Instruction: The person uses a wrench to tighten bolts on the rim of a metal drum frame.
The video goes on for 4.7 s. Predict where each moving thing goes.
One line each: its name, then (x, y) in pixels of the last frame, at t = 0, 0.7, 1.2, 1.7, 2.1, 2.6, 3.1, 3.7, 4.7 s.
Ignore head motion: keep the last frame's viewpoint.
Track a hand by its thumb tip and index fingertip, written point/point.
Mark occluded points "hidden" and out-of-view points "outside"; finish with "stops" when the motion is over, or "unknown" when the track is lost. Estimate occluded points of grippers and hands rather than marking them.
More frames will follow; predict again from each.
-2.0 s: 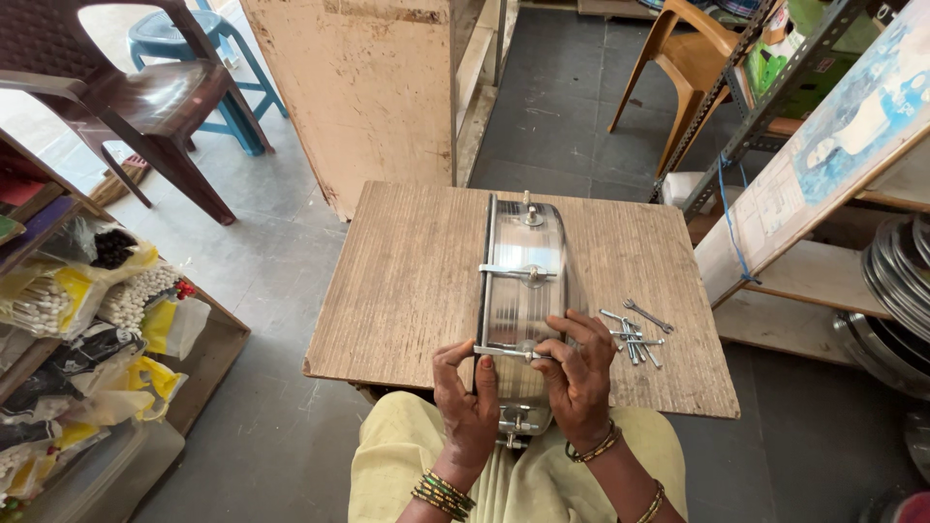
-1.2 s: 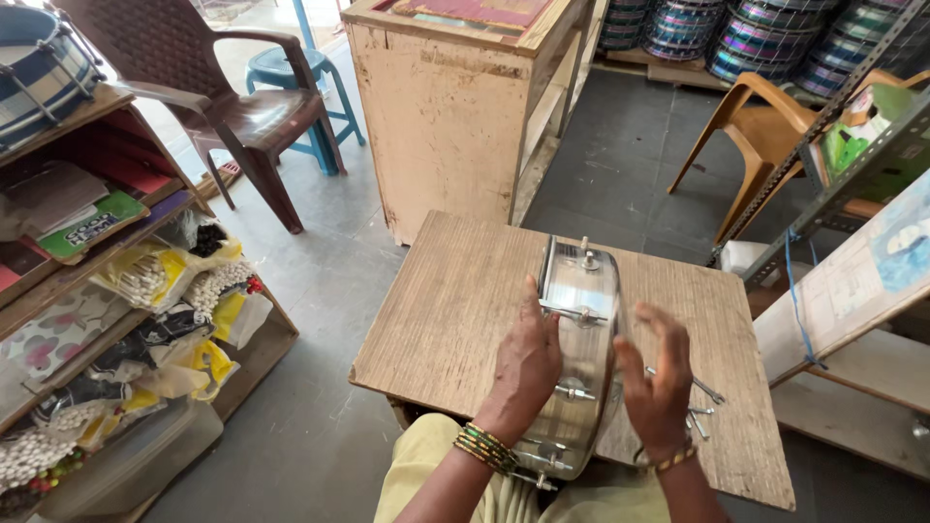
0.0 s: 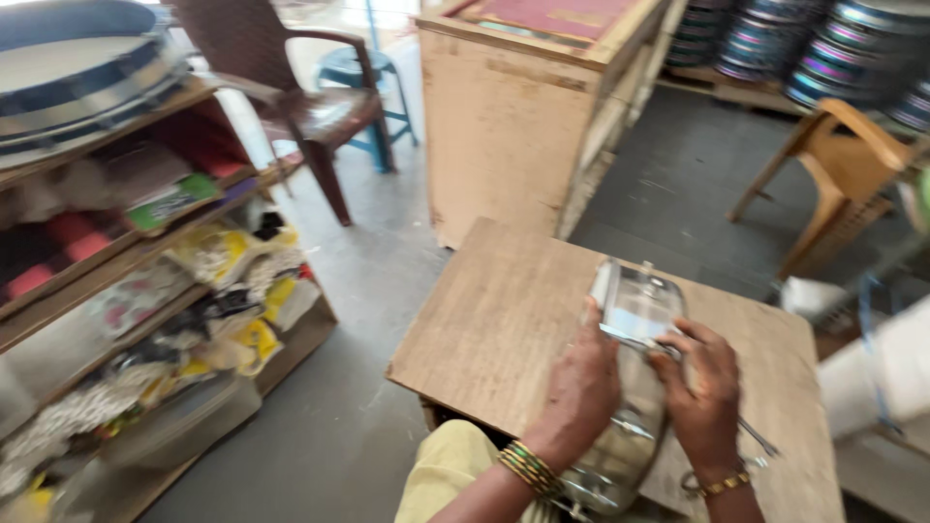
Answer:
steel drum frame: (628, 381) (626, 380) (614, 403) (590, 416) (586, 429) (588, 385) (608, 360) (610, 359) (609, 376)
left hand: (612, 345)/(587, 300) (620, 353)/(592, 304) (622, 335)/(594, 300) (572, 353)/(567, 326) (563, 382)/(562, 349) (556, 380)/(551, 343) (563, 344)/(553, 311) (564, 345)/(555, 312) (581, 336)/(574, 300)
right hand: (656, 357)/(665, 339) (662, 358)/(670, 353) (642, 402)/(652, 390) (668, 445)/(651, 437) (607, 447)/(562, 434) (626, 410)/(601, 405) (739, 460)/(733, 462) (706, 436)/(701, 437) (657, 339)/(647, 339)

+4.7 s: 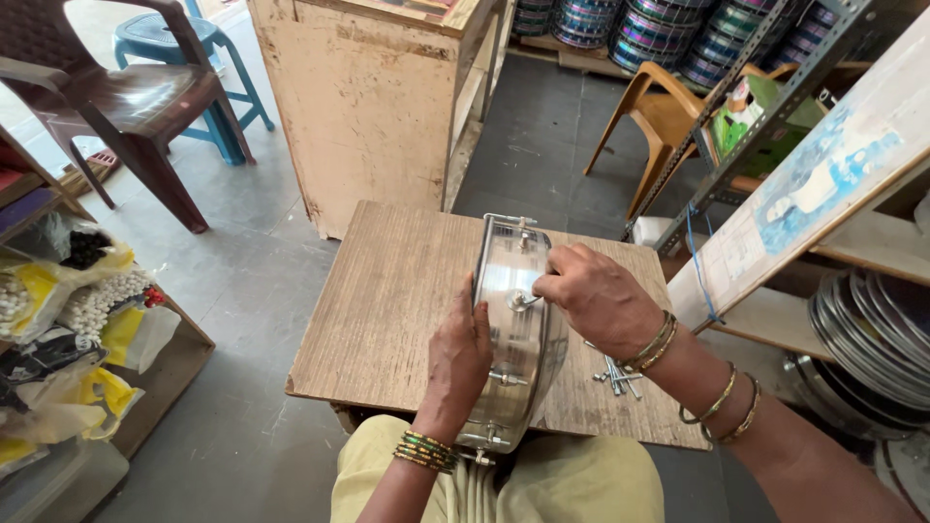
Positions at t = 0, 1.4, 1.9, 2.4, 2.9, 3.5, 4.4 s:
left hand: (483, 305)/(470, 270) (500, 312)/(478, 272) (491, 306)/(479, 276) (501, 310)/(488, 276) (489, 314)/(484, 277) (494, 313)/(490, 278) (498, 315)/(495, 278)
right hand: (553, 292)/(544, 294) (539, 308)/(546, 293) (543, 313)/(546, 293) (550, 310)/(555, 296) (545, 278)/(557, 256) (556, 284)/(582, 251) (548, 281)/(580, 252)

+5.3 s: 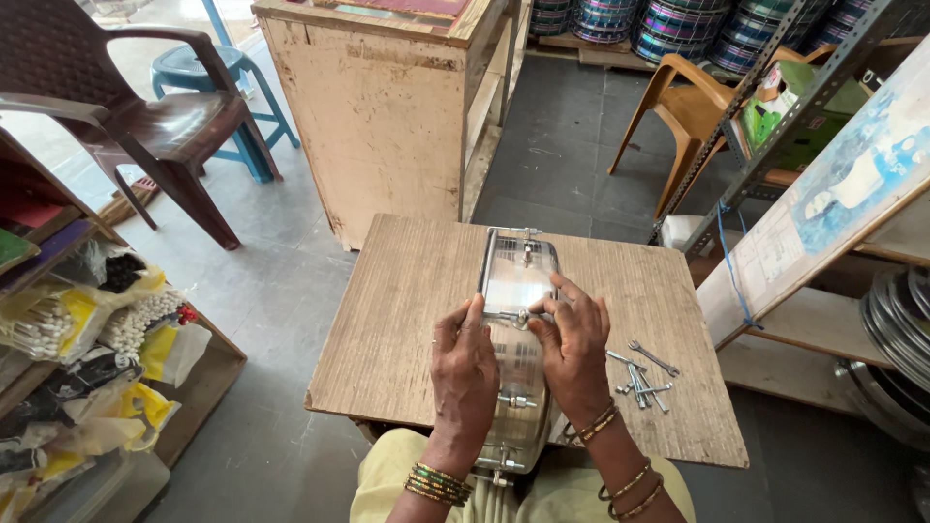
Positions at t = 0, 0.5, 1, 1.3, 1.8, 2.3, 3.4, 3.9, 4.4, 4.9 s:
steel drum frame: (519, 349) (522, 351) (530, 347) (536, 347) (537, 349) (537, 350) (534, 354) (540, 357) (539, 365) (543, 355)
steel hook bolt: (509, 317) (515, 318) (522, 314) (528, 315) (532, 316) (533, 314) (529, 313) (540, 322) (520, 382) (516, 395)
steel hook bolt: hidden hidden hidden hidden hidden hidden hidden hidden (679, 377) (656, 386)
left hand: (484, 331)/(476, 295) (491, 334)/(486, 297) (500, 333)/(494, 295) (508, 332)/(501, 296) (511, 332)/(504, 296) (511, 334)/(504, 297) (513, 331)/(491, 294) (513, 304)/(489, 274) (500, 333)/(493, 303) (498, 338)/(488, 307)
right hand: (529, 320)/(536, 308) (532, 322)/(540, 310) (540, 314)/(548, 306) (547, 319)/(555, 310) (555, 311)/(557, 307) (552, 316)/(557, 308) (552, 320)/(556, 308) (551, 331)/(559, 317) (616, 376)/(617, 361) (654, 378)/(660, 392)

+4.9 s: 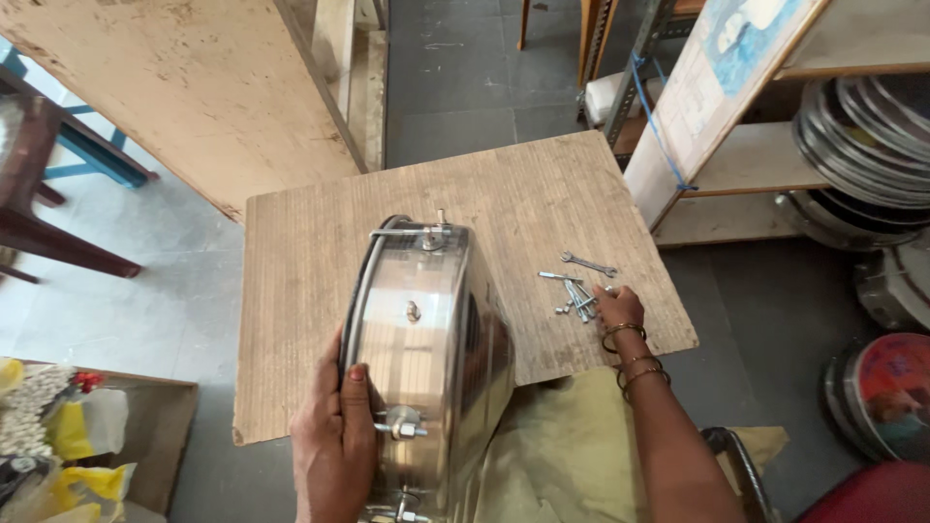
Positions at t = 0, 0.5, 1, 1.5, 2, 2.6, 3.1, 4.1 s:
steel drum frame: (426, 363) (428, 363) (429, 396) (416, 429) (413, 432) (409, 412) (405, 410) (424, 384)
steel hook bolt: (401, 429) (407, 422) (422, 431) (417, 448) (414, 449) (409, 437) (402, 440) (415, 414)
steel hook bolt: (599, 296) (601, 284) (424, 278) (395, 319) (393, 319) (391, 317) (372, 333) (387, 309)
left hand: (359, 370)/(343, 328) (361, 364)/(348, 319) (373, 373)/(356, 326) (373, 389)/(352, 338) (369, 389)/(347, 339) (362, 380)/(338, 332) (354, 354)/(319, 307) (360, 333)/(332, 288)
right hand: (594, 290)/(603, 301) (594, 278)/(614, 265) (413, 260)/(387, 201) (385, 314)/(340, 272) (392, 321)/(349, 285) (420, 313)/(391, 278) (423, 339)/(412, 317) (553, 317)/(559, 317)

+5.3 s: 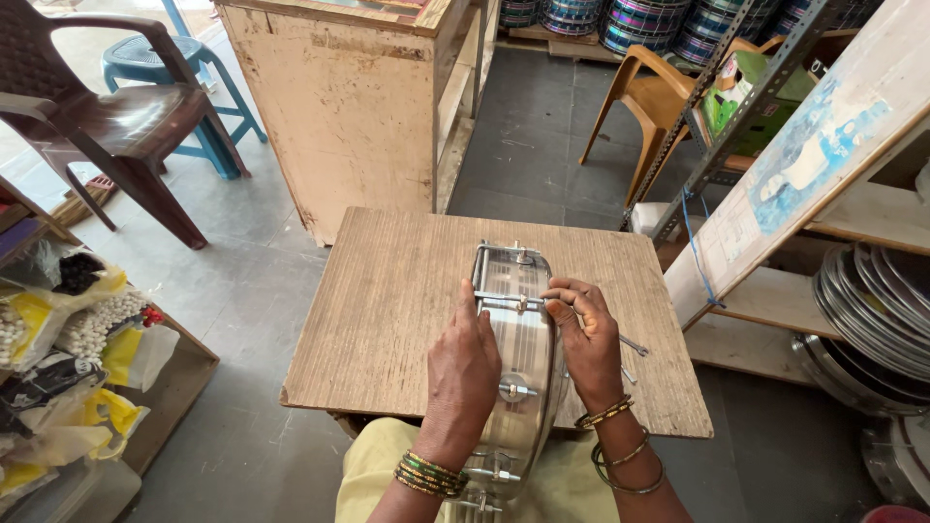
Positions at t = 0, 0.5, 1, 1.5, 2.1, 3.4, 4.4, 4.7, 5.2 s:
right hand: (550, 300)/(543, 296) (549, 306)/(542, 296) (550, 306)/(551, 297) (540, 299)/(543, 295) (533, 305)/(534, 296) (535, 307)/(532, 287) (539, 306)/(542, 290) (536, 305)/(535, 287) (527, 303)/(528, 289)

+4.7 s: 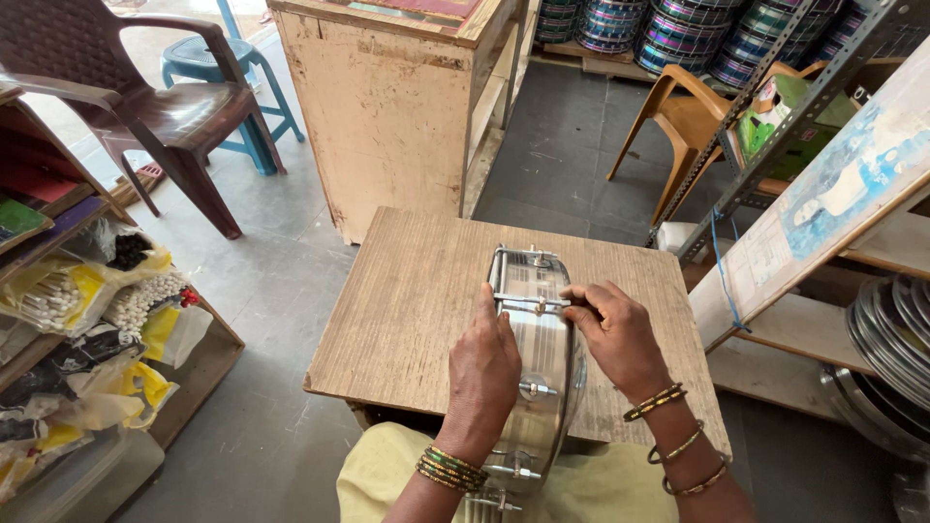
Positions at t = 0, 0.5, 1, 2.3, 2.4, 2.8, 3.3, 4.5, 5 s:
steel hook bolt: (538, 389) (533, 387) (533, 388) (529, 396) (528, 397) (530, 399) (534, 400) (542, 415) (542, 413)
steel hook bolt: (530, 299) (525, 300) (527, 301) (528, 306) (528, 307) (532, 309) (535, 310) (546, 324) (547, 320)
small steel nut: (567, 304) (561, 303) (564, 306) (560, 312) (561, 313) (563, 315) (565, 317) (573, 333) (573, 328)
left hand: (506, 319)/(482, 283) (501, 317)/(476, 284) (502, 319)/(480, 284) (503, 323)/(484, 289) (502, 322)/(482, 288) (505, 322)/(487, 287) (511, 326)/(494, 286) (522, 336)/(504, 295) (521, 333)/(503, 292)
right hand: (565, 310)/(566, 293) (557, 307)/(559, 295) (564, 300)/(563, 299) (559, 309)/(562, 306) (567, 304)/(564, 303) (556, 320)/(564, 309) (572, 303)/(568, 306) (584, 300)/(602, 273) (575, 323)/(573, 313)

